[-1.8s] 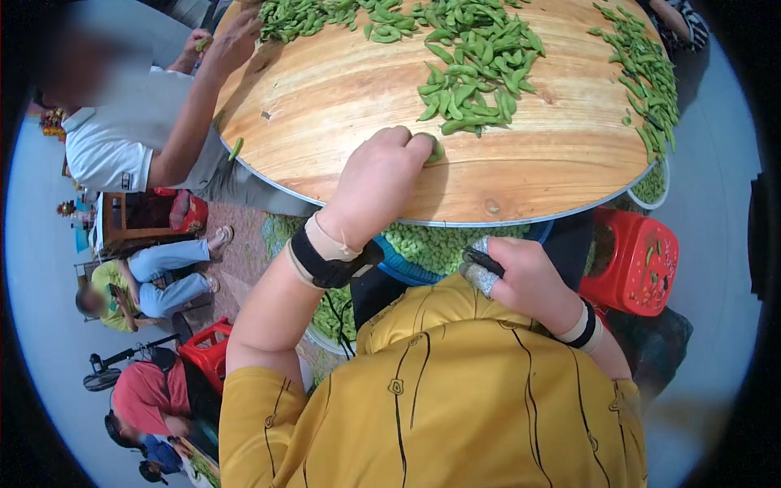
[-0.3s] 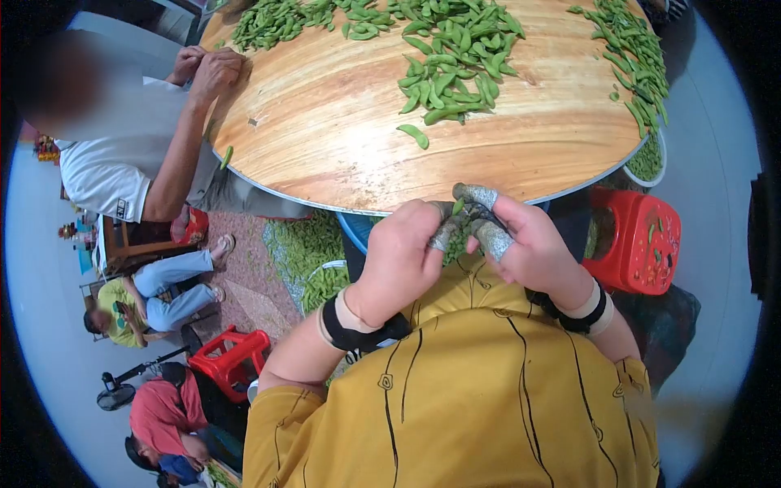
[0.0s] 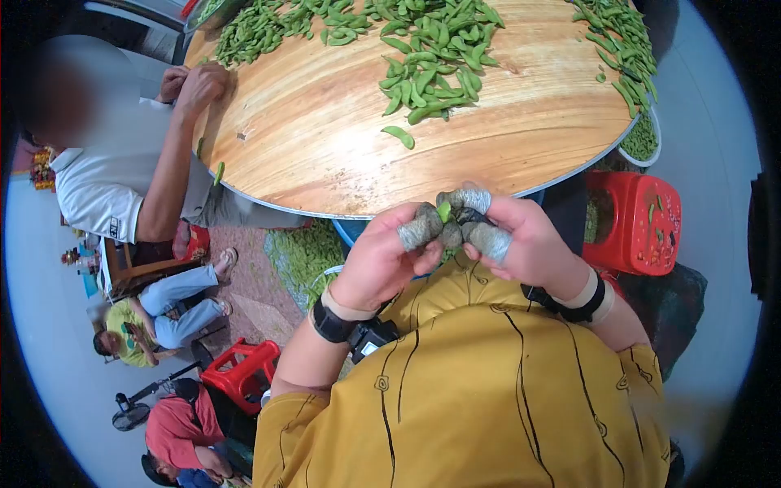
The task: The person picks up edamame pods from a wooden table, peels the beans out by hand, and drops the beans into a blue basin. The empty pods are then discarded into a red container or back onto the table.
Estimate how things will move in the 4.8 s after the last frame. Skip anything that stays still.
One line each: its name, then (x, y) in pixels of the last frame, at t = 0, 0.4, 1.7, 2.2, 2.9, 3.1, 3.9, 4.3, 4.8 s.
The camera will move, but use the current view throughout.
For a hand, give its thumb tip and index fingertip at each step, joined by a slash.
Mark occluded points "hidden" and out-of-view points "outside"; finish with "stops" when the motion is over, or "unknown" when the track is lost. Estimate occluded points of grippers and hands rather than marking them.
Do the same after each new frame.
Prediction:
small black knife: (471, 216) (481, 207) (478, 230) (481, 199) (488, 195) (481, 201) (478, 205) (477, 216) (480, 204)
green edamame pod: (399, 135) (399, 135) hidden (449, 192) (442, 215) (442, 201) (445, 199) (454, 217) (449, 200)
left hand: (431, 226)/(445, 225) (415, 221)/(438, 234) (382, 141)/(390, 127) (435, 213)/(449, 202) (433, 229)/(441, 195) (424, 226)/(434, 206) (426, 218)/(432, 202) (426, 220)/(446, 210) (431, 219)/(435, 204)
right hand: (470, 237)/(443, 207) (461, 228)/(448, 209) (480, 244)/(476, 226) (487, 227)/(454, 185) (469, 217)/(464, 213) (468, 232)/(457, 208) (480, 228)/(447, 193) (489, 227)/(452, 208) (481, 225)/(452, 190)

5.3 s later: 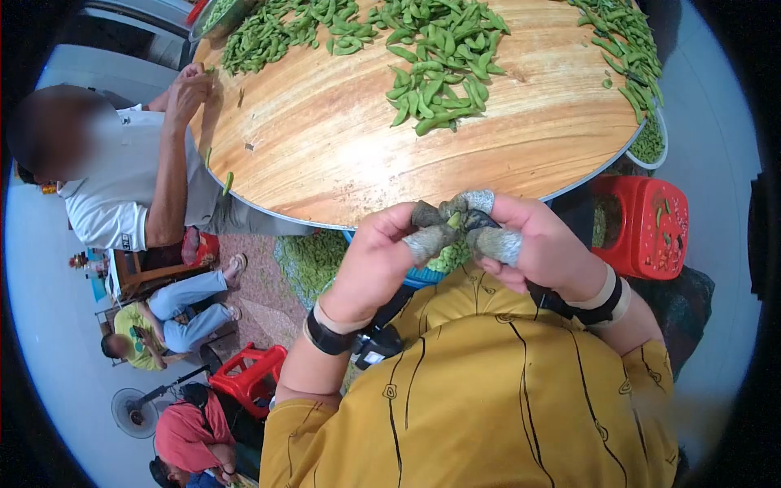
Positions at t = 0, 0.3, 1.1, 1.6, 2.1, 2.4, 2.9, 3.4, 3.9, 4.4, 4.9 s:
small black knife: (480, 221) (475, 225) (496, 208) (488, 215) (492, 215) (488, 210) (480, 210) (481, 213) (506, 229) (497, 232) (483, 133)
green edamame pod: (454, 221) (454, 225) (434, 192) (460, 205) (471, 217) (467, 208) (456, 206) (453, 213) (466, 227) (463, 227) hidden
left hand: (439, 235)/(449, 225) (425, 225)/(446, 223) (438, 210)/(447, 195) (446, 225)/(455, 216) (452, 224)/(466, 231) (453, 224)/(464, 219) (435, 231)/(439, 211) (435, 220)/(451, 207) (444, 236)/(458, 216) (442, 241)/(454, 213) (335, 311)/(340, 304)
right hand: (480, 240)/(446, 216) (486, 231)/(450, 216) (499, 231)/(471, 199) (495, 241)/(461, 203) (496, 228)/(460, 211) (493, 227)/(461, 208) (479, 225)/(455, 212) (486, 224)/(463, 221) (490, 237)/(488, 212) (486, 252)/(481, 236) (474, 149)/(485, 139)

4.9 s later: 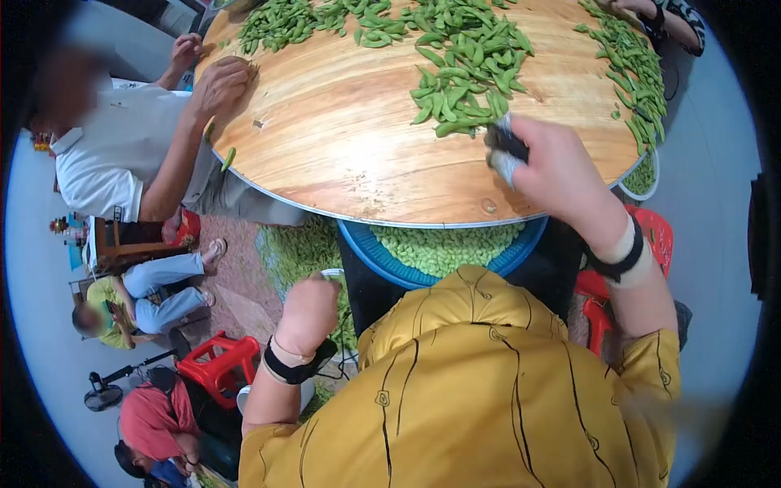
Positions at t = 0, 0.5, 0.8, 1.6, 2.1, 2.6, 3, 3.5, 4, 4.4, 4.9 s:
small black knife: (509, 143) (488, 175) (493, 192) (503, 195) (497, 209) (502, 217) (484, 231) (489, 237) (490, 238) (497, 222) (495, 240)
green edamame pod: (456, 126) (449, 173) (452, 171) (473, 196) (469, 209) (472, 230) (457, 235) (455, 237) (456, 243) (468, 251) (465, 249)
left hand: (328, 304)/(333, 297) (445, 209)/(454, 205) (448, 194)/(461, 189) (454, 214)/(460, 196) (454, 227)/(462, 208) (460, 256)/(472, 250) (436, 256)/(460, 238) (430, 247)/(438, 243) (439, 255)/(451, 250) (444, 254)/(454, 243) (453, 257)/(461, 252)
right hand: (499, 157)/(509, 149) (469, 196)/(472, 167) (489, 218)/(474, 181) (506, 215)/(475, 186) (504, 232)/(476, 212) (495, 235)/(497, 210) (487, 252)/(496, 233) (494, 255)/(500, 238) (493, 248)/(495, 233) (496, 251)/(476, 235) (487, 257)/(488, 241)

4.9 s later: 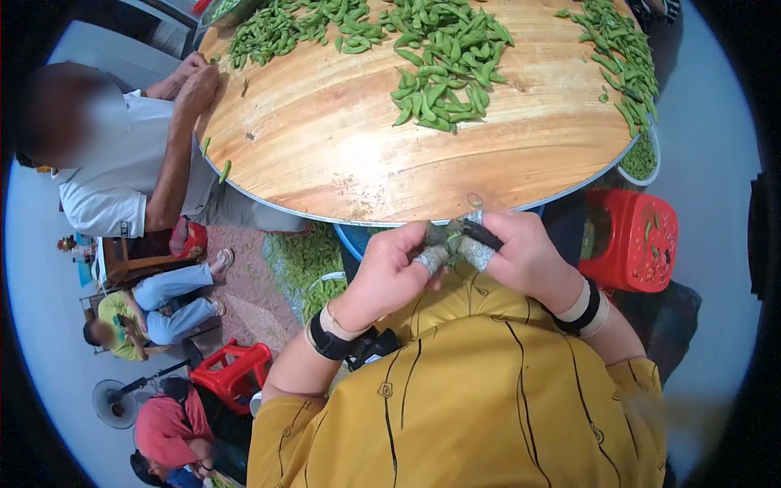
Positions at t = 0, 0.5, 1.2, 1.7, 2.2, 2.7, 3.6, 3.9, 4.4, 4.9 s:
small black knife: (480, 233) (463, 152) (429, 95) (457, 128) (417, 113) (469, 161) (475, 221) (473, 212) (477, 175) (473, 99)
green edamame pod: hidden hidden hidden (423, 123) (402, 162) (427, 180) (438, 206) (445, 230) hidden hidden
left hand: (438, 253)/(446, 248) (344, 290)/(334, 279) (419, 214)/(423, 204) (405, 175)/(418, 165) (376, 171)/(390, 161) (411, 192)/(428, 186) (421, 208)/(442, 200) (429, 222)/(442, 224) (353, 296)/(359, 286) (408, 241)/(409, 221)
right hand: (472, 251)/(472, 234) (450, 167)/(461, 155) (430, 110)/(437, 95) (444, 152)/(447, 136) (401, 143)/(404, 130) (456, 184)/(442, 164) (461, 218)/(443, 194) (458, 239)/(449, 220) (468, 190)/(467, 175) (462, 122)/(470, 112)

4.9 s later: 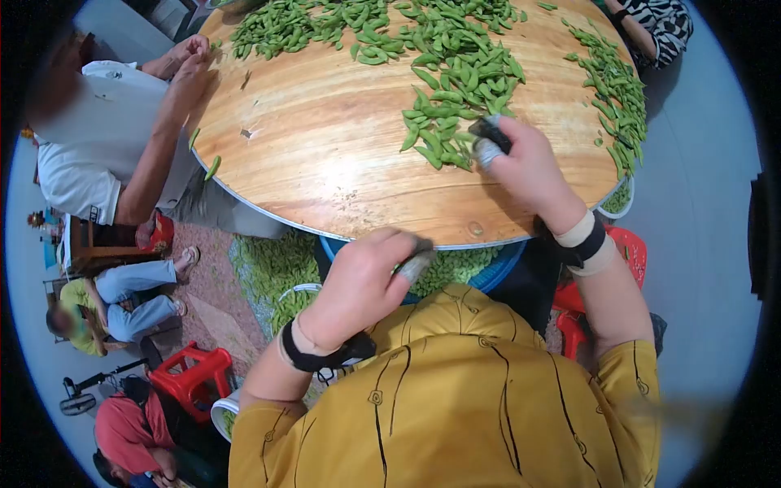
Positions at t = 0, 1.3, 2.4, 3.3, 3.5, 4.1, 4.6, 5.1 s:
small black knife: (491, 133) (490, 231) (494, 226) (496, 220) (492, 226) (485, 235) (480, 234) (500, 250)
green edamame pod: (465, 138) (467, 228) (463, 229) (464, 229) (456, 213) (466, 227) (458, 223) (468, 234)
left hand: (418, 265)/(420, 245) (459, 250)/(467, 254) (453, 251)/(462, 244) (453, 247)/(463, 253) (446, 240)/(456, 235) (448, 254)/(456, 250) (440, 244)/(442, 230) (443, 254)/(450, 241)
right hand: (478, 154)/(485, 145) (487, 246)/(461, 227) (494, 242)/(467, 211) (492, 237)/(467, 221) (488, 242)/(468, 223) (488, 247)/(460, 227) (488, 261)/(456, 233) (488, 257)/(491, 235)

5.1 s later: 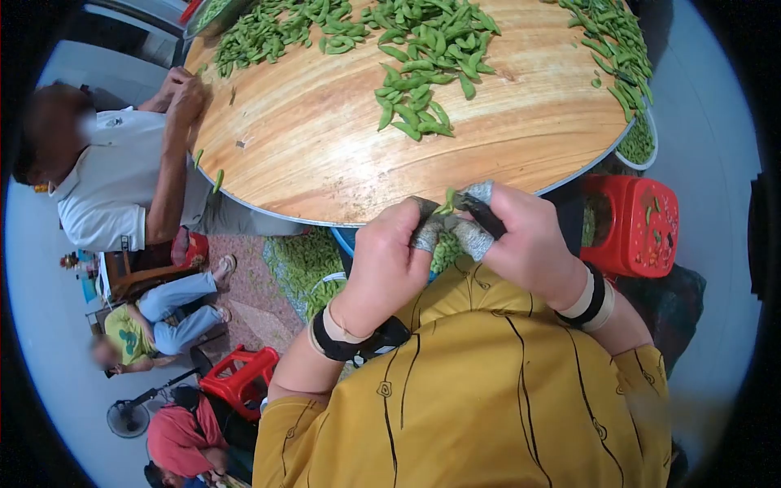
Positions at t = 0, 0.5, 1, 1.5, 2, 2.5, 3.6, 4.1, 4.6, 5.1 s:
small black knife: (483, 215) (488, 218) (486, 202) (487, 207) (482, 209) (481, 216) (442, 88) (447, 143) (461, 178) (445, 195)
green edamame pod: (447, 203) (450, 225) (444, 225) (438, 224) (444, 228) (456, 233) hidden hidden hidden hidden
green edamame pod: hidden hidden hidden hidden hidden hidden hidden (417, 158) (430, 179) (424, 198)
left hand: (424, 227)/(430, 212) (414, 246)/(426, 237) (442, 245)/(452, 239) (437, 239)/(442, 228) (427, 245)/(438, 227) (435, 253)/(439, 243) (368, 271)/(366, 244) (416, 186)/(428, 183) (410, 195)/(418, 193) (418, 226)/(414, 201)
right hand: (472, 224)/(470, 201) (470, 240)/(466, 230) (464, 223)/(458, 218) (463, 227)/(459, 215) (463, 237)/(458, 220) (474, 238)/(461, 217) (441, 105)/(450, 95) (438, 167)/(430, 147) (460, 198)/(430, 166) (447, 217)/(421, 195)

